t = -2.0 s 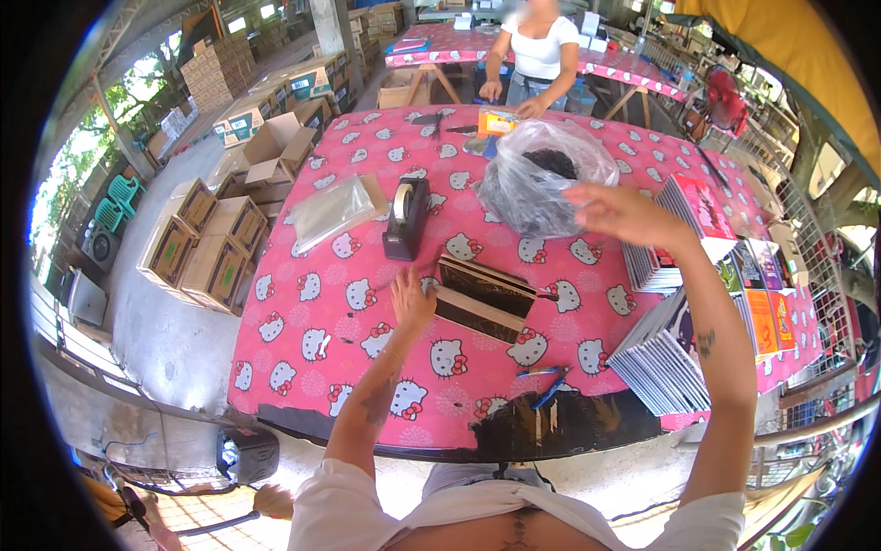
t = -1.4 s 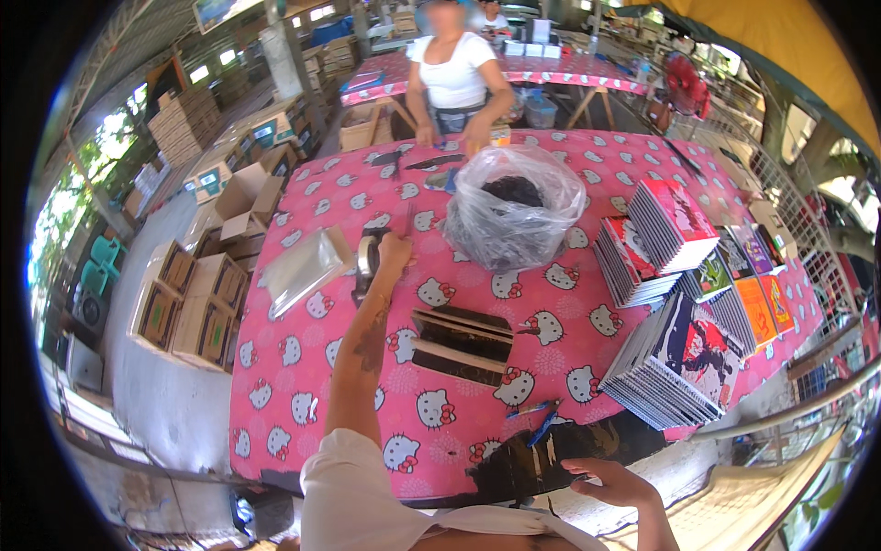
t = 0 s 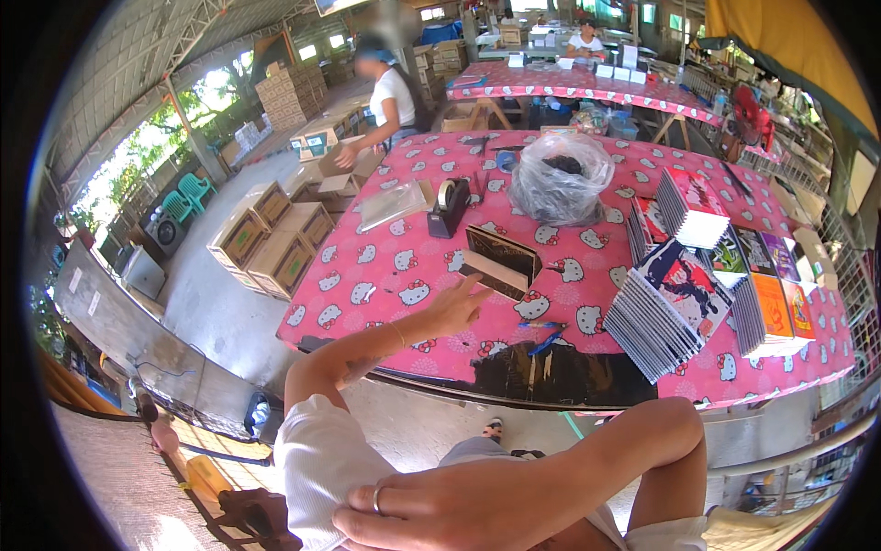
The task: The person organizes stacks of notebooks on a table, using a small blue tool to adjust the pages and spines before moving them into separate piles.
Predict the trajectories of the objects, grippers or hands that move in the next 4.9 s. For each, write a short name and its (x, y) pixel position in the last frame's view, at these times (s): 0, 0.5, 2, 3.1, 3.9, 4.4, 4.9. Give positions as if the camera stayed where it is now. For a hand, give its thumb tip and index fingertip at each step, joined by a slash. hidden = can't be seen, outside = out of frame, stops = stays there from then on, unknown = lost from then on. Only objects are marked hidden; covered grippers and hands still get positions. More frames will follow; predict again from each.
dark cardboard holder: (500, 263) (500, 263) (500, 263) (487, 275) (521, 254) (825, 327) (858, 349)
small blue tool: (545, 337) (545, 337) (545, 337) (482, 273) (506, 248) (822, 308) (857, 338)
left hand: (478, 310)/(491, 290) (451, 340)/(469, 322) (489, 384)/(499, 367) (470, 295)/(477, 284) (486, 237)/(485, 209) (609, 215)/(606, 185) (653, 209)/(645, 190)
right hand: (392, 540)/(388, 534) outside outside (505, 282)/(504, 272) (527, 296)/(514, 265) (814, 361)/(820, 330) (850, 368)/(855, 355)

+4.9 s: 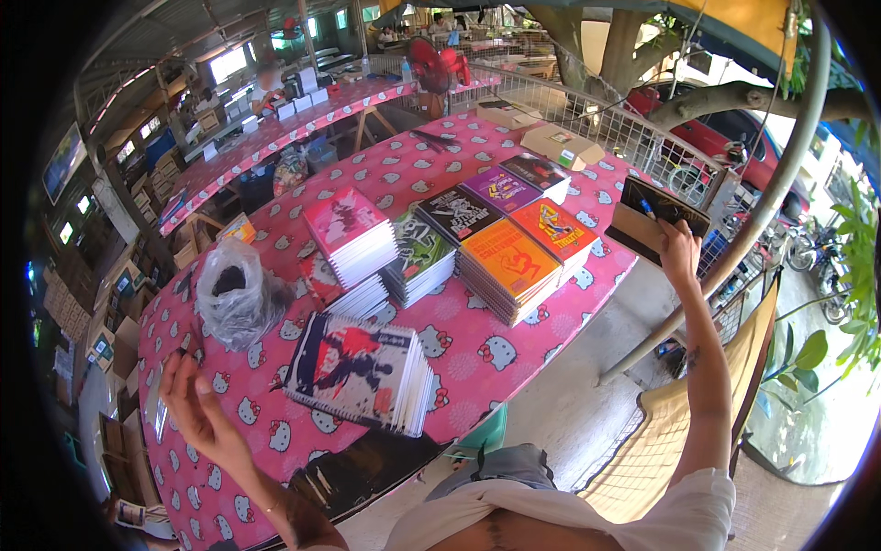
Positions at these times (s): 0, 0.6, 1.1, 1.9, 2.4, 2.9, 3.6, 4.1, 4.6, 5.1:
dark cardboard holder: (658, 223) (623, 213) stops
small blue tool: (648, 211) (622, 201) stops
stack of navy, white and red notebooks: (358, 369) (358, 369) (358, 369) (355, 368) (356, 381) (350, 385) (314, 418) (304, 414) (298, 414) (290, 447)
left hand: (197, 383)/(187, 361) (275, 413)/(257, 402) (337, 483)/(324, 478) (347, 432)/(355, 418) (361, 439)/(352, 420) (343, 438)/(347, 418) (278, 466)/(288, 447) (261, 436)/(273, 425) (261, 443)/(270, 432) (251, 477)/(261, 463)
right hand: (665, 237)/(661, 219) (627, 220)/(626, 209) (615, 396)/(619, 399) (409, 337)/(397, 350) (400, 350)/(395, 366) (380, 337)/(371, 363) (339, 375)/(337, 396) (297, 394)/(304, 394) (297, 403)/(306, 402) (302, 460)/(318, 415)

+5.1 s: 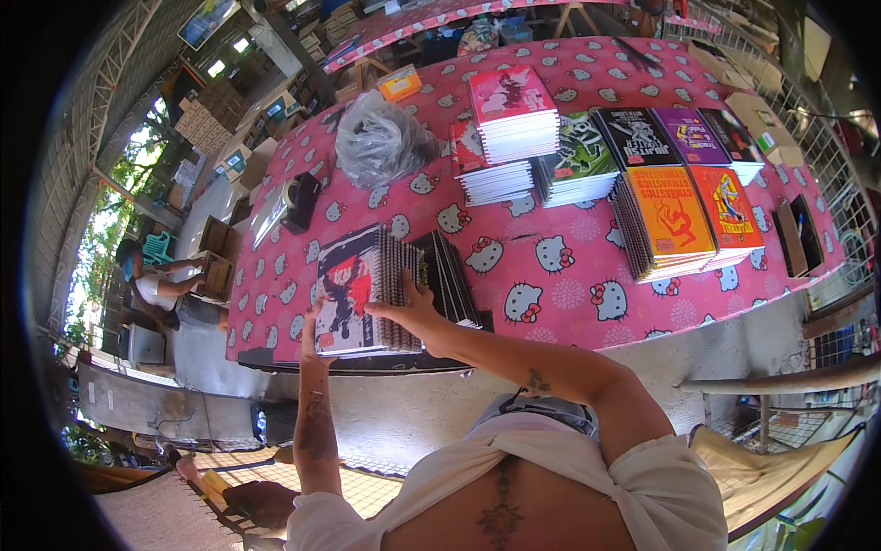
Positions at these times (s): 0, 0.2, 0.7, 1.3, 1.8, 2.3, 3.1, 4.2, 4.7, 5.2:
stack of navy, white and red notebooks: (363, 292) (358, 290) (368, 270) (380, 251) (548, 217) (584, 306) (619, 324) (586, 330) (462, 293) (556, 253)
thin bunch of dark green badminton notebooks: hidden hidden hidden hidden hidden hidden (541, 285) (559, 263) (574, 325) (583, 358)
left hand: (316, 303)/(334, 294) (315, 304)/(334, 293) (321, 279)/(343, 271) (318, 273)/(341, 253) (489, 236)/(502, 226) (561, 314)/(530, 304) (551, 332)/(540, 328) (566, 341)/(530, 306) (389, 319)/(410, 310) (488, 257)/(511, 246)
right hand: (365, 309)/(410, 272) (360, 305)/(403, 261) (366, 263)/(407, 236) (401, 243)/(419, 206) (587, 219)/(587, 189) (619, 299)/(606, 296) (668, 311)/(649, 308) (633, 310)/(618, 306) (605, 347)/(614, 354) (595, 372)/(596, 368)

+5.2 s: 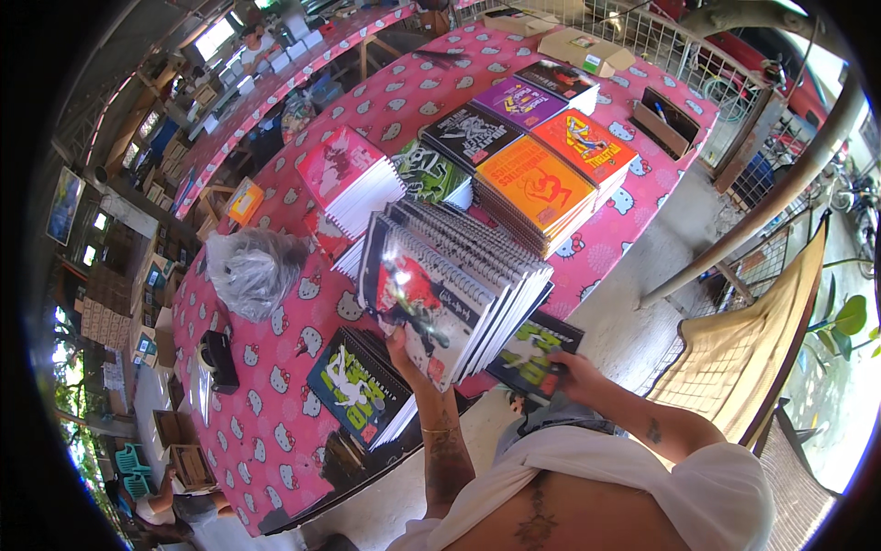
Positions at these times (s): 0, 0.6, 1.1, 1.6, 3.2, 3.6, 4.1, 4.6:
stack of navy, white and red notebooks: (447, 292) (470, 252) (473, 250) stops
stack of dark green badminton notebooks: (361, 387) (361, 387) (361, 387) (361, 387) (391, 398) (375, 362) (618, 91) (606, 137)
thin bunch of dark green badminton notebooks: (535, 354) (640, 327) (657, 274) (421, 341) (388, 393) (344, 399) (606, 87) (600, 135)
left hand: (392, 335)/(406, 311) (443, 270)/(437, 263) (433, 260)/(420, 263) (402, 377)/(349, 374) (350, 413)/(366, 395) (315, 404)/(328, 367) (592, 72)/(601, 78) (603, 67)/(563, 75)
right hand: (553, 358)/(552, 354) (675, 329)/(671, 316) (703, 271)/(686, 251) (492, 346)/(473, 328) (377, 368)/(380, 373) (431, 289)/(409, 282) (659, 70)/(629, 84) (634, 123)/(621, 128)

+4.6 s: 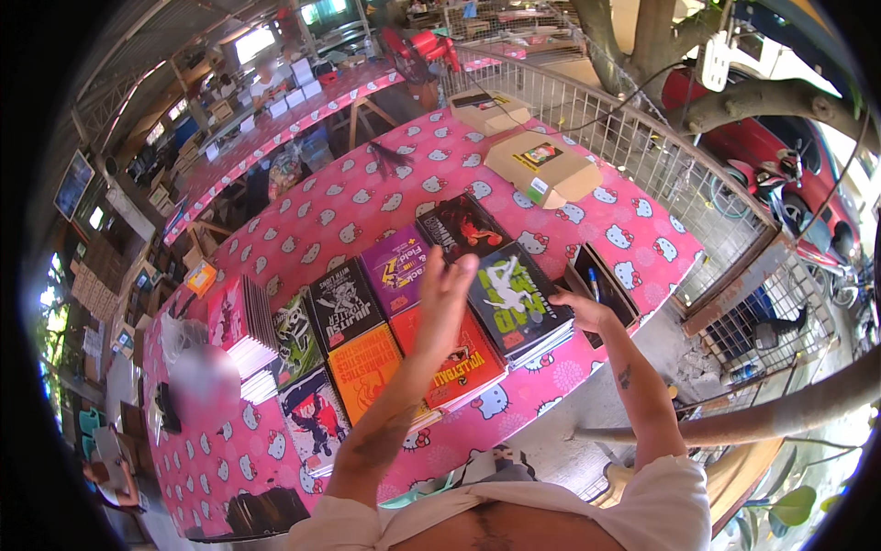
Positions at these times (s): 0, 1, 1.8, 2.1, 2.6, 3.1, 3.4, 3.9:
stack of dark green badminton notebooks: (520, 303) (533, 283) (493, 304) stops
thin bunch of dark green badminton notebooks: (518, 296) (532, 279) (491, 304) stops
stack of pink notebooks: (241, 325) (241, 325) (241, 321) (236, 326) (193, 413) (213, 399) stops
left hand: (470, 264)/(439, 253) (239, 398)/(222, 392) (207, 333)/(239, 334) (207, 328)/(233, 325) (187, 437)/(196, 425) (212, 404)/(222, 396) (197, 408)/(205, 403) (209, 542)/(207, 537)
right hand: (552, 298)/(545, 291) (552, 286)/(552, 272) (244, 319)/(260, 313) (242, 324)/(261, 317) (207, 430)/(216, 400) (226, 429)/(238, 407) (284, 467)/(280, 444) outside

